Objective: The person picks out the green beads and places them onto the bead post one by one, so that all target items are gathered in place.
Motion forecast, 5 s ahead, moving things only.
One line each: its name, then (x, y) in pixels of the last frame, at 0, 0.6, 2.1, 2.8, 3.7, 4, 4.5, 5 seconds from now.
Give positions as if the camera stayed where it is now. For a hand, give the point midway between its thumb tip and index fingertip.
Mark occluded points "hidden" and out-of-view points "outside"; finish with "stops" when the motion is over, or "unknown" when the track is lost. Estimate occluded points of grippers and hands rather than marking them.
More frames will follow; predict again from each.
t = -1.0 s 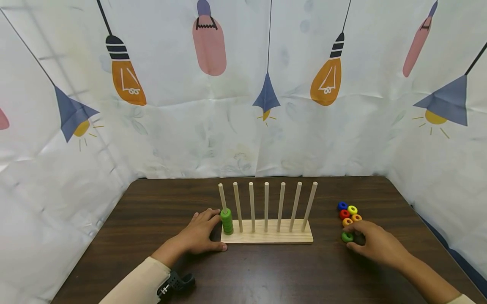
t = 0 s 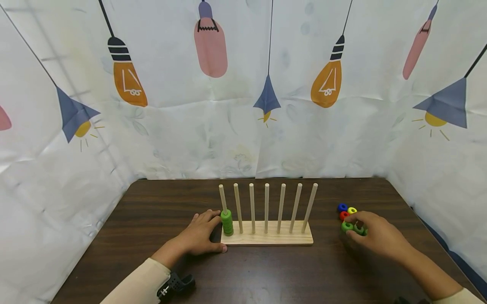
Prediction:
green wooden bead: (347, 226) (350, 208) (337, 182) (329, 177) (319, 174) (314, 174) (307, 175) (299, 176)
right hand: (338, 232) (341, 212) (328, 186) (320, 181) (309, 177) (305, 177) (298, 179) (289, 179)

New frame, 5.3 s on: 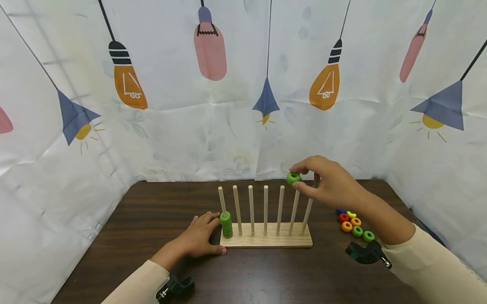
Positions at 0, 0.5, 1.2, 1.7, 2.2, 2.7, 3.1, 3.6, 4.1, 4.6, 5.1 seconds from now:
green wooden bead: (293, 178) (286, 178) (277, 179) (271, 180) (264, 180) (257, 180) (251, 180) (244, 181) (237, 182) (230, 182) (224, 183)
right hand: (283, 181) (275, 182) (266, 183) (260, 184) (253, 184) (246, 184) (240, 183) (232, 184) (225, 185) (217, 185) (211, 186)

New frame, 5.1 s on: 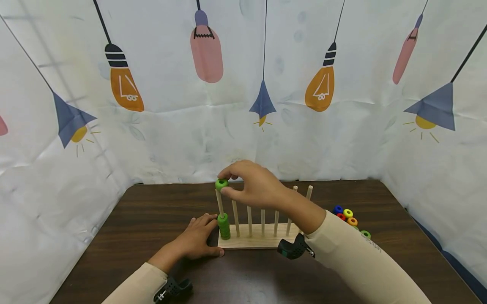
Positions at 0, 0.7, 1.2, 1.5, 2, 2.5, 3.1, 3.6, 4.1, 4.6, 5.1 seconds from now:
green wooden bead: (221, 184) (216, 189) (222, 213) stops
right hand: (208, 188) (203, 190) (217, 186) (238, 181) (278, 181) (308, 190) (330, 212) (342, 224) (349, 233) (351, 238) (355, 240)

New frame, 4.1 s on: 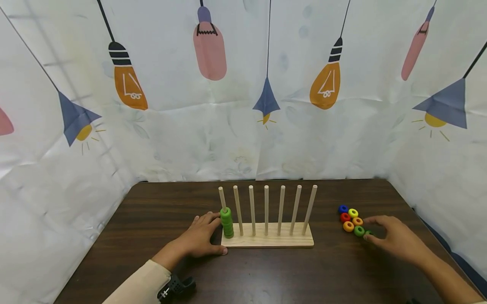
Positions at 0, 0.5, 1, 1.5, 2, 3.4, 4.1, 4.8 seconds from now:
green wooden bead: (368, 235) (368, 235) (370, 236) (370, 227) (365, 215) (350, 194) (341, 187) (330, 181)
right hand: (355, 234) (356, 238) (360, 240) (360, 231) (354, 219) (340, 198) (330, 191) (320, 184)

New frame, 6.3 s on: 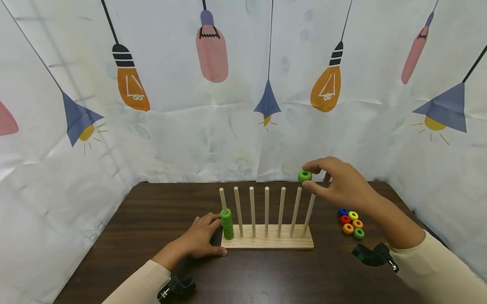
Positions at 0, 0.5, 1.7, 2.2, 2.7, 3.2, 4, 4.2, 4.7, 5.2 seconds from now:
green wooden bead: (304, 176) (292, 176) (276, 178) (269, 179) (263, 180) (257, 182) (247, 183) (244, 183) (237, 183) (230, 183)
right hand: (294, 180) (282, 180) (264, 183) (258, 184) (250, 185) (245, 186) (235, 187) (231, 187) (225, 187) (217, 187)

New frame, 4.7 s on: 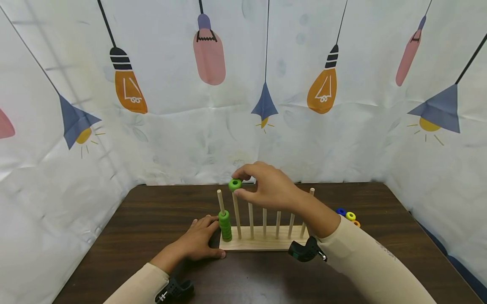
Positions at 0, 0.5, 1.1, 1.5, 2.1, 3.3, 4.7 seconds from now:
green wooden bead: (235, 185) (228, 185) (223, 186) (220, 187) (223, 210) stops
right hand: (222, 189) (215, 189) (210, 189) (207, 190) (207, 192) (259, 185) (325, 207)

